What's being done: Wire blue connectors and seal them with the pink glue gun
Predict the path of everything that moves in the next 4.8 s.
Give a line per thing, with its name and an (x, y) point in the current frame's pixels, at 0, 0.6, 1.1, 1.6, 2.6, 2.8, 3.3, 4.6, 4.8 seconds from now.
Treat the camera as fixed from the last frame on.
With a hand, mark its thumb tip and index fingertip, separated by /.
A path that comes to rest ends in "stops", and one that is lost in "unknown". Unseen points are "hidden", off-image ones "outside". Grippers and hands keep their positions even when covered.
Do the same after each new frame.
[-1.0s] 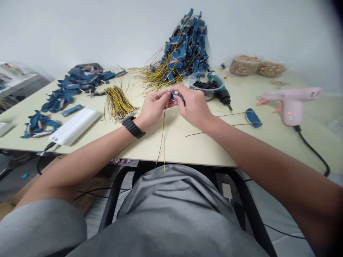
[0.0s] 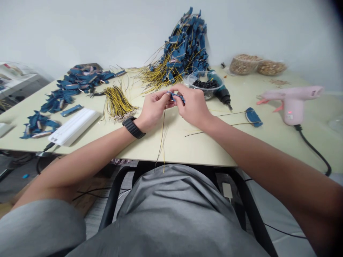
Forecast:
blue connector with yellow and black wires: (177, 96) (177, 92) (175, 93) (178, 95) (179, 97) (179, 97) (180, 94) (181, 91) (184, 89)
left hand: (171, 93)/(177, 96) (176, 89)/(180, 90) (177, 89)/(176, 91) (176, 92)/(175, 94) (174, 95)/(173, 92) (174, 96)/(174, 92) (172, 93)/(175, 89) (175, 99)/(174, 107) (176, 101)/(174, 108)
right hand: (176, 97)/(167, 94) (175, 92)/(167, 91) (179, 96)/(165, 92) (178, 95)/(167, 93) (171, 98)/(174, 90) (171, 98)/(174, 90) (176, 92)/(175, 88) (176, 90)/(173, 90) (177, 86)/(177, 87)

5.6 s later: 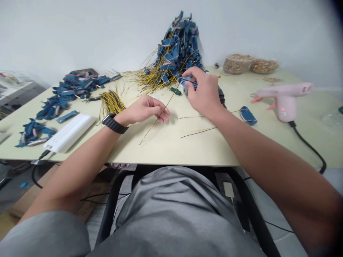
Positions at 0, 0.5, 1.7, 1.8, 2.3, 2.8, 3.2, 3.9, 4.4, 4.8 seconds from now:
blue connector with yellow and black wires: (188, 82) (187, 83) (191, 81) (184, 85) (172, 94) (179, 91) (177, 92) (171, 96) stops
left hand: (168, 112)/(169, 117) (165, 121)/(167, 117) (166, 109)/(162, 115) (169, 102)/(165, 110) (171, 98)/(167, 105) (169, 107)/(163, 113) (170, 107)/(167, 113) (169, 93)/(165, 106) (166, 95)/(168, 100) (167, 96)/(169, 101)
right hand: (178, 81)/(181, 81) (178, 82)/(181, 81) (187, 81)/(182, 77) (181, 85)/(175, 83) (173, 95)/(165, 91) (176, 91)/(171, 89) (174, 93)/(166, 91) (171, 97)/(162, 96) (170, 98)/(160, 96) (171, 97)/(158, 97)

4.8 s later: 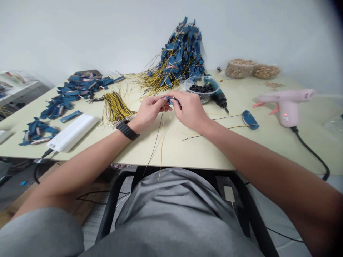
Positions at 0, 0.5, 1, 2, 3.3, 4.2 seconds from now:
left hand: (170, 99)/(172, 103) (170, 98)/(172, 104) (173, 94)/(177, 97) (169, 100)/(175, 101) (171, 94)/(170, 101) (161, 85)/(173, 105)
right hand: (173, 100)/(161, 99) (173, 101)/(162, 99) (175, 98)/(164, 94) (175, 99)/(166, 96) (168, 101)/(177, 99) (166, 100)/(170, 100)

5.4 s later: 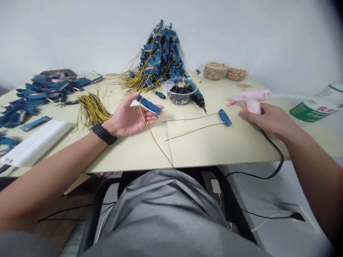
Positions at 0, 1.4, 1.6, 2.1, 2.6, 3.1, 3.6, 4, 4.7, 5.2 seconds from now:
blue connector with yellow and black wires: (150, 106) (156, 116) stops
pink glue gun: (251, 99) (183, 95) (183, 95) (183, 95) (184, 95) (184, 95) (184, 95) (185, 95) stops
left hand: (140, 90)/(160, 108) (146, 93)/(161, 114) (147, 94)/(162, 114) (146, 94)/(162, 115) (147, 95)/(163, 114) (146, 94)/(162, 116) (148, 95)/(162, 116) (148, 95)/(162, 116) (151, 99)/(164, 118) (151, 101)/(164, 118)
right hand: (241, 114)/(247, 116) (174, 111)/(174, 112) (174, 111)/(177, 114) (171, 112)/(179, 114) (166, 113)/(178, 112) (166, 114)/(180, 113) (165, 114)/(180, 113) (168, 114)/(182, 114) (170, 115)/(185, 116) (169, 116)/(186, 116)

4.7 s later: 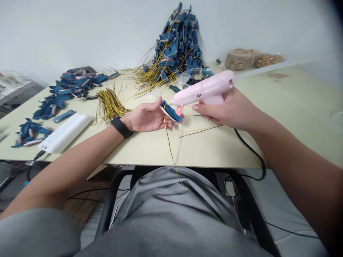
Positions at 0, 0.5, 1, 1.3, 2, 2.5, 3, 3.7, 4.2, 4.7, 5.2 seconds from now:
pink glue gun: (206, 89) (207, 88) (207, 88) (207, 87) (208, 88) (210, 88) (210, 89) (211, 89) (211, 90) (213, 89) (217, 86)

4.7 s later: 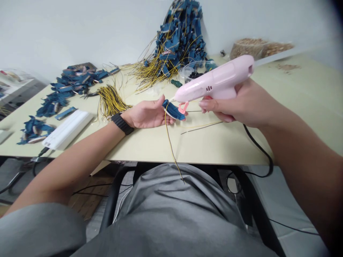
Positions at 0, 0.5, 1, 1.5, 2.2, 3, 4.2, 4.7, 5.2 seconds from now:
pink glue gun: (218, 81) (222, 78) (218, 84) (215, 86) (215, 87) (217, 86) (215, 91) (227, 85) hidden
left hand: (170, 91)/(180, 110) (168, 91)/(180, 112) (168, 93)/(180, 112) (169, 94)/(180, 112) (168, 95)/(178, 113) (169, 97)/(177, 114) (171, 97)/(177, 113) (172, 94)/(179, 112) (170, 98)/(182, 113)
right hand: (189, 110)/(211, 108) (194, 109)/(212, 109) (189, 111)/(214, 108) (192, 109)/(209, 106) (195, 108)/(213, 105) (191, 111)/(206, 105) (196, 114)/(215, 113) (207, 109)/(225, 111) unknown

